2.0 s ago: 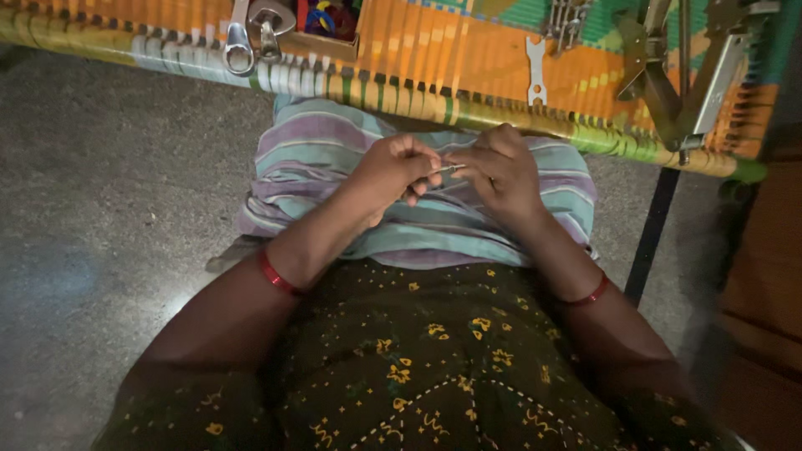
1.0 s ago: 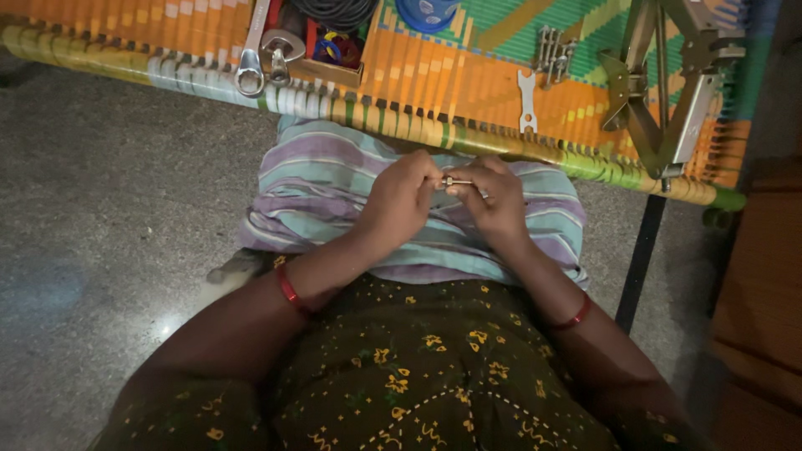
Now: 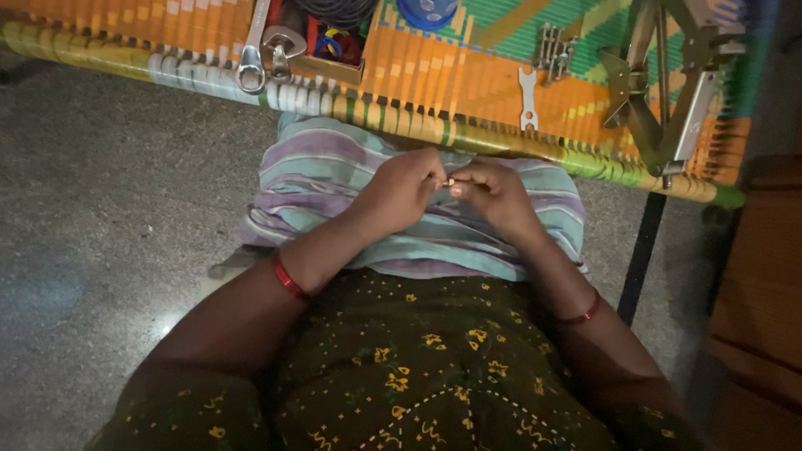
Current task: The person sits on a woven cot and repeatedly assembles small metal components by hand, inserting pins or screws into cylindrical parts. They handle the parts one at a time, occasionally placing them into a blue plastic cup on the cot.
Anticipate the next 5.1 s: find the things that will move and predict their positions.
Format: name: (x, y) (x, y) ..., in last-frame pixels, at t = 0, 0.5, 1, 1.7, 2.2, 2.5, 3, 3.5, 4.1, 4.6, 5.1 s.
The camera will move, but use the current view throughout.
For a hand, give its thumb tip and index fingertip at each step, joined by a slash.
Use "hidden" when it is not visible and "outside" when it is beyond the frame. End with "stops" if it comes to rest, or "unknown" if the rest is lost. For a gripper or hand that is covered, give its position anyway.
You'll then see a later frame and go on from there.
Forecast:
left hand: (436, 180)/(433, 180) (431, 185)/(432, 184) (434, 184)/(432, 184) (437, 180)/(439, 173) (437, 180)/(442, 165) (435, 177)/(442, 171) (419, 185)/(435, 171) (433, 182)/(433, 194) (445, 183)/(453, 193) (446, 185)/(449, 203) (445, 185)/(452, 201)
right hand: (453, 188)/(449, 182) (450, 190)/(446, 175) (453, 187)/(452, 180) (449, 196)/(457, 168) (447, 190)/(449, 176) (448, 188)/(448, 178) (451, 184)/(449, 178) (464, 189)/(463, 138) (471, 167)/(471, 140) (468, 172)/(470, 152) (471, 177)/(464, 141)

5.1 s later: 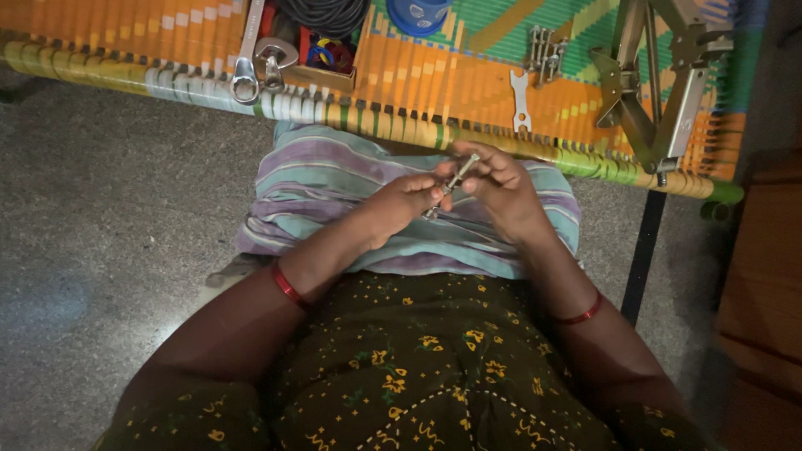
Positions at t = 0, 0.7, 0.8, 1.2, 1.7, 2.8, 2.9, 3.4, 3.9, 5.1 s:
long metal bolt with nuts: (451, 185) (454, 184) (453, 184) (453, 188) (452, 183) (442, 178) (442, 178) (444, 181) (444, 176) (442, 167)
left hand: (441, 191)/(448, 206) (445, 190)/(453, 208) (444, 191)/(452, 209) (445, 192)/(453, 211) (440, 188)/(449, 191) (436, 181)/(445, 195) (434, 184)/(443, 198) (437, 185)/(448, 200) (436, 182)/(445, 194) (429, 178)/(432, 191)
right hand: (465, 183)/(458, 147) (473, 173)/(457, 142) (473, 172)/(458, 153) (468, 179)/(462, 144) (457, 174)/(466, 166) (450, 175)/(441, 157) (453, 174)/(444, 156) (460, 168)/(448, 144) (451, 178)/(428, 171) (436, 176)/(438, 180)

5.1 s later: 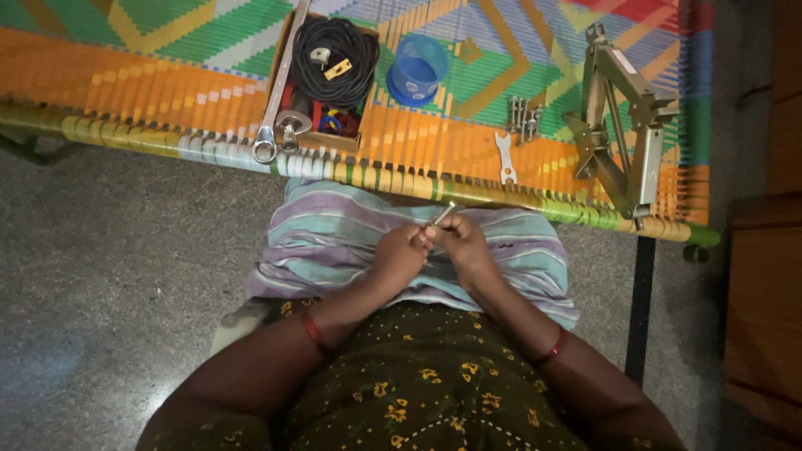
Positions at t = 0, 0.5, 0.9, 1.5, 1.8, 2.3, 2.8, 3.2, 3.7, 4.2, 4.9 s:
left hand: (425, 232)/(428, 244) (430, 234)/(439, 251) (434, 239)/(441, 253) (435, 235)/(451, 251) (435, 238)/(441, 249) (429, 235)/(433, 252) (429, 232)/(436, 250) (428, 234)/(425, 235) (423, 233)/(422, 247) (420, 229)/(422, 242) (419, 225)/(430, 238)
right hand: (430, 229)/(432, 233) (444, 224)/(432, 207) (464, 208)/(456, 190) (461, 208)/(454, 203) (458, 209)/(450, 205) (447, 211)/(444, 202) (450, 209)/(445, 199) (451, 208)/(456, 215) (450, 219)/(448, 214) (447, 220)/(449, 216) (442, 221)/(432, 202)

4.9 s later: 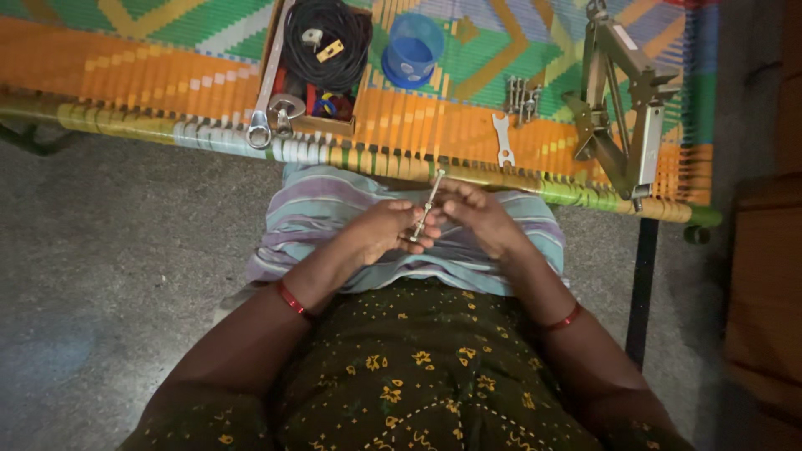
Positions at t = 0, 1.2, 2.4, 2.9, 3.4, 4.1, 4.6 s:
long metal bolt with nuts: (427, 207) (431, 206) (435, 207) (443, 214) stops
left hand: (420, 209)/(432, 222) (426, 214)/(438, 229) (427, 212)/(432, 228) (432, 220)/(436, 238) (423, 212)/(435, 223) (427, 211)/(435, 228) (428, 216)/(435, 234)
right hand: (443, 204)/(433, 185) (436, 206)/(421, 202) (469, 184)/(447, 168) (463, 186)/(457, 181) (461, 187)/(459, 185) (453, 192)/(465, 199) (451, 203)/(466, 201)

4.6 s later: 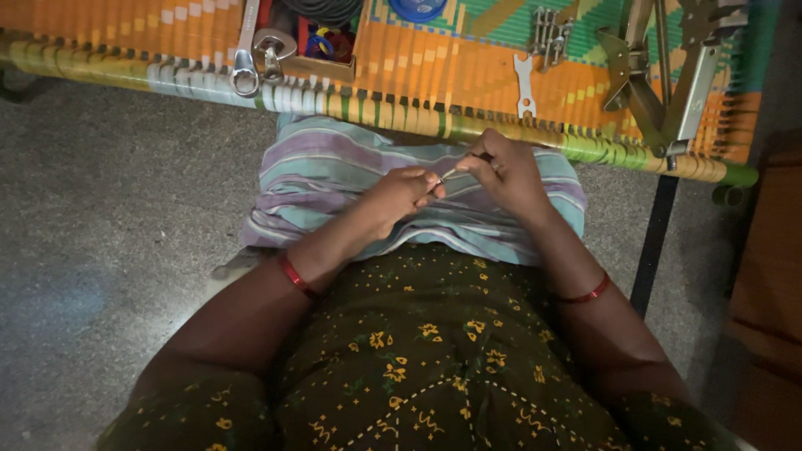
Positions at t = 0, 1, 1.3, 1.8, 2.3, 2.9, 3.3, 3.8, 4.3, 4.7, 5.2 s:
long metal bolt with nuts: (446, 177) (440, 171) (440, 158) (435, 157) (444, 167) (439, 164) (436, 171) (445, 164) (442, 166) stops
left hand: (434, 175)/(441, 194) (431, 168)/(436, 189) (430, 168)/(425, 169) (414, 157)/(416, 148) (421, 168)/(425, 165) (416, 164)/(420, 171) (424, 170)/(421, 178) (428, 174)/(443, 152) (421, 174)/(435, 160) stops
right hand: (459, 161)/(475, 159) (466, 159)/(458, 142) (465, 148)/(464, 144) (459, 154)/(453, 152) (437, 187)/(442, 151) (454, 171)/(448, 150) (438, 181)/(442, 163) (450, 167)/(455, 156) (447, 165)/(453, 164) (450, 164)/(451, 164) (449, 171)/(447, 167)

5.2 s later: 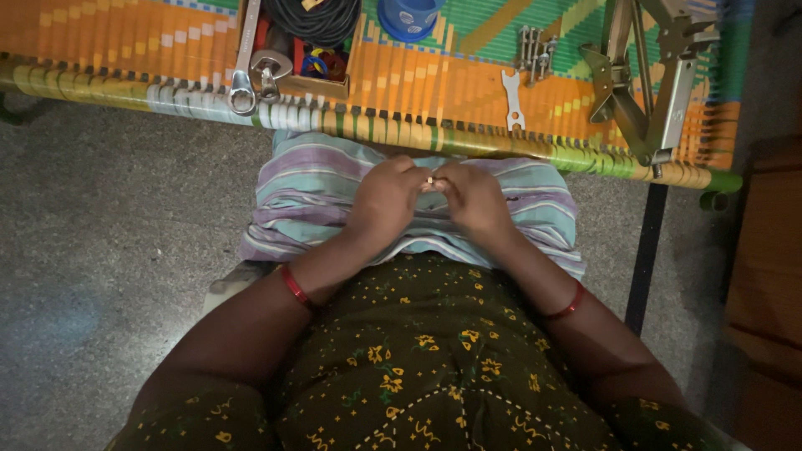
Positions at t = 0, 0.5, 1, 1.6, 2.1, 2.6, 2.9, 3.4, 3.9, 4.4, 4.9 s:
right hand: (440, 183)/(439, 179) (444, 185)/(445, 152) (450, 185)/(444, 165) (461, 178)/(456, 166) (454, 183)/(457, 178) (452, 180)/(454, 176) (451, 180)/(451, 172) (448, 173)/(451, 169) (458, 165)/(459, 173) (457, 171)/(456, 166) (454, 173)/(454, 170)

